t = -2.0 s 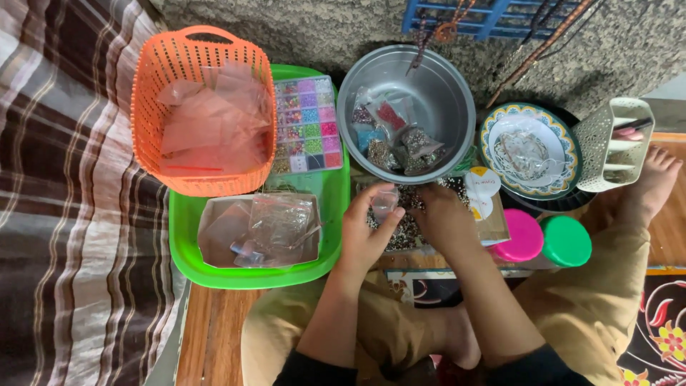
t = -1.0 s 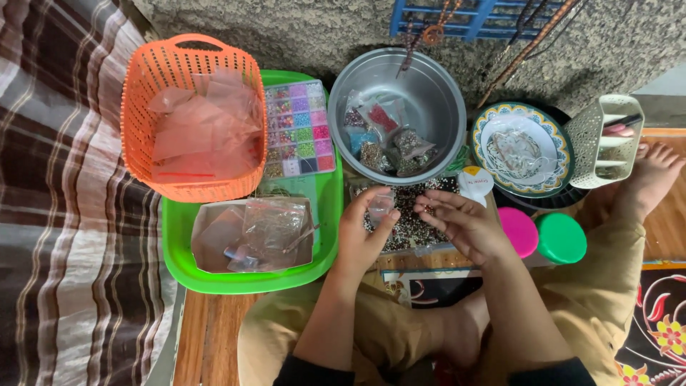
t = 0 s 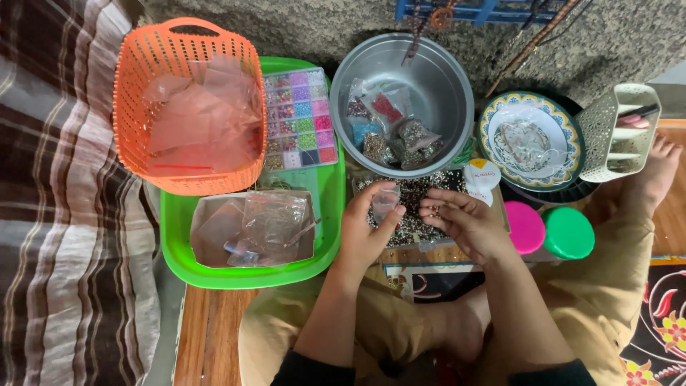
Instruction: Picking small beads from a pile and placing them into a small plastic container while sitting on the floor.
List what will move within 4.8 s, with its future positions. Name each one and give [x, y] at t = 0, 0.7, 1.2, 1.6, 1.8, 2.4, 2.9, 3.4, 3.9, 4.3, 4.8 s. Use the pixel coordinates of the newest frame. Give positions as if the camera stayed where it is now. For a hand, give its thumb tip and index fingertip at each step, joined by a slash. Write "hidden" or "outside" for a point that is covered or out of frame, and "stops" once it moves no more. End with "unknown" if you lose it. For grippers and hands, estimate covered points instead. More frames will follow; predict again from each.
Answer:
right hand: [440, 209]/[429, 190] [431, 218]/[427, 192] [441, 210]/[424, 193] [444, 214]/[426, 196] [444, 212]/[426, 195] [441, 214]/[429, 191] [445, 210]/[430, 190] [438, 212]/[429, 190] [440, 208]/[436, 179] [433, 213]/[444, 171] [427, 216]/[441, 171]

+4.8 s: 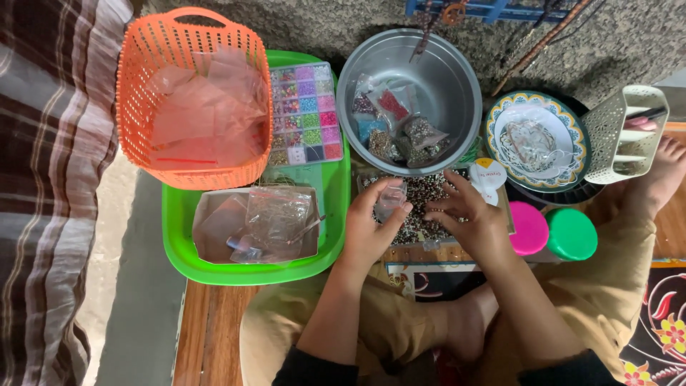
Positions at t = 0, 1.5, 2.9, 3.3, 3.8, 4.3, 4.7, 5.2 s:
small clear plastic bag: [390, 200] [401, 212] [403, 210] [388, 201] stops
left hand: [411, 206]/[399, 181] [419, 217]/[413, 190] [421, 216]/[415, 186] [413, 211]/[398, 181] stops
right hand: [431, 213]/[446, 168] [418, 212]/[419, 196] [464, 191]/[447, 179] [440, 217]/[433, 208] [437, 229]/[429, 228] [438, 230]/[433, 226] [436, 218]/[437, 215] [454, 214]/[451, 206]

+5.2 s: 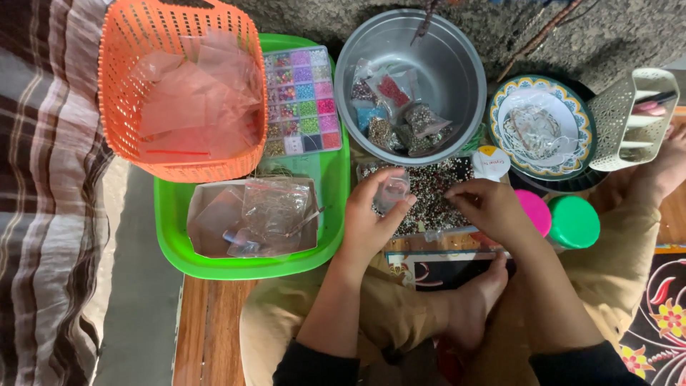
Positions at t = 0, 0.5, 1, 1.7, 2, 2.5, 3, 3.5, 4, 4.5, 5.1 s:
small clear plastic bag: [392, 192] [396, 194] [403, 199] [404, 196] [401, 197] [406, 198] stops
left hand: [419, 201]/[403, 173] [420, 202]/[405, 174] [423, 203]/[412, 174] [423, 206]/[417, 175] [422, 205]/[415, 175] [423, 202]/[416, 174] [424, 208]/[423, 181] [422, 210]/[423, 181] [424, 208]/[422, 178] stops
right hand: [457, 206]/[454, 198] [441, 207]/[440, 210] [454, 188]/[451, 186] [457, 193]/[452, 186] [446, 206]/[444, 201] [446, 200]/[448, 204] [443, 190]/[439, 185] [441, 211]/[439, 206] [440, 204]/[443, 208] [451, 180]/[451, 174] [455, 203]/[439, 198]

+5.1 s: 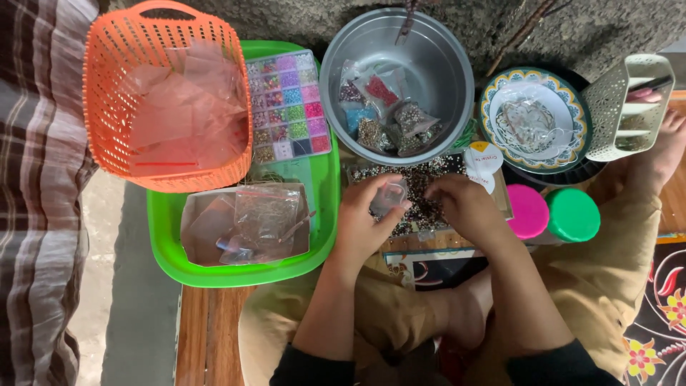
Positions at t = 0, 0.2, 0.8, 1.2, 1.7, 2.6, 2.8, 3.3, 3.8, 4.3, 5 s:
small clear plastic bag: [388, 199] [388, 198] [381, 194] [377, 193] [373, 191] [371, 190] [371, 189] [373, 192] [373, 194] [381, 195] [362, 187]
left hand: [406, 204]/[398, 177] [408, 204]/[400, 177] [403, 204]/[390, 176] [399, 202]/[385, 174] [395, 200]/[379, 172] [393, 198]/[377, 170] [393, 198]/[378, 170] [394, 199]/[378, 171] [395, 198]/[379, 171] [397, 200]/[384, 172] [387, 194]/[367, 164]
right hand: [441, 199]/[425, 196] [430, 218]/[409, 215] [435, 206]/[420, 205] [406, 207]/[402, 205] [400, 212]/[397, 211] [417, 204]/[416, 201] [421, 204]/[418, 201] [414, 211]/[411, 210] [417, 207]/[422, 207] [407, 184]/[408, 182] [388, 223]/[382, 220]

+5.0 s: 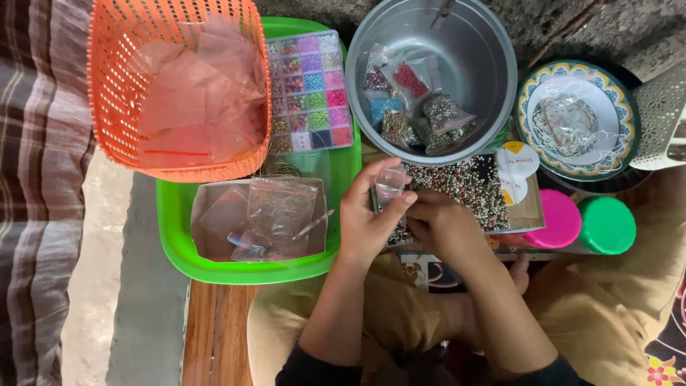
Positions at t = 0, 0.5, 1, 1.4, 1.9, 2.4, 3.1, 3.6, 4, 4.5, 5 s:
small clear plastic bag: [390, 186] [402, 181] [428, 203] [417, 178] [406, 192] [402, 201] [421, 198] [425, 201] [433, 215] [407, 209] [413, 211]
left hand: [417, 195]/[397, 160] [429, 193]/[410, 155] [450, 208]/[445, 172] [443, 197]/[429, 154] [437, 207]/[416, 164] [431, 213]/[413, 171] [443, 212]/[432, 170] [446, 215]/[436, 175] [447, 224]/[442, 189] [425, 219]/[418, 189] [433, 218]/[422, 183]
right hand: [412, 221]/[405, 218] [438, 204]/[432, 201] [453, 194]/[447, 189] [441, 210]/[436, 203] [421, 218]/[428, 218] [421, 223]/[422, 227] [478, 198]/[466, 197] [465, 194]/[455, 196] [453, 212]/[446, 210] [433, 214]/[431, 211] [420, 224]/[424, 224]

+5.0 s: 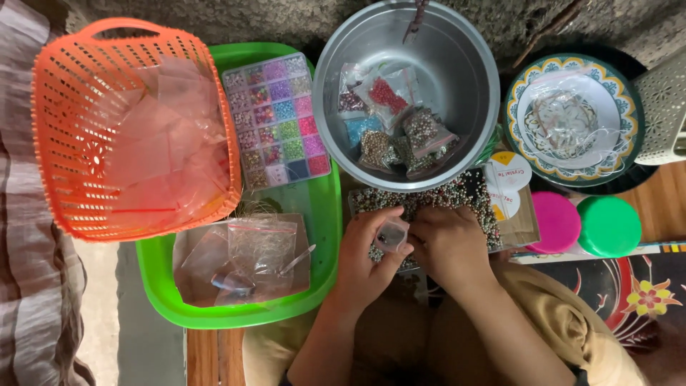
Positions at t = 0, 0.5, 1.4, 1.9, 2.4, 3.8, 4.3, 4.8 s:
small clear plastic bag: [391, 235] [391, 230] [367, 228] [372, 227] [379, 228] [382, 230] [367, 226] [373, 227]
left hand: [413, 240]/[400, 205] [410, 237]/[402, 204] [379, 234]/[380, 202] [385, 233]/[384, 201] [392, 235]/[391, 202] [405, 242]/[400, 205] [381, 232]/[379, 198] [388, 234]/[385, 200]
right hand: [407, 234]/[411, 233] [418, 231]/[418, 226] [424, 213]/[419, 209] [415, 222]/[414, 216] [410, 219]/[413, 217] [438, 208]/[432, 216] [423, 231]/[421, 227] [416, 233]/[418, 232]

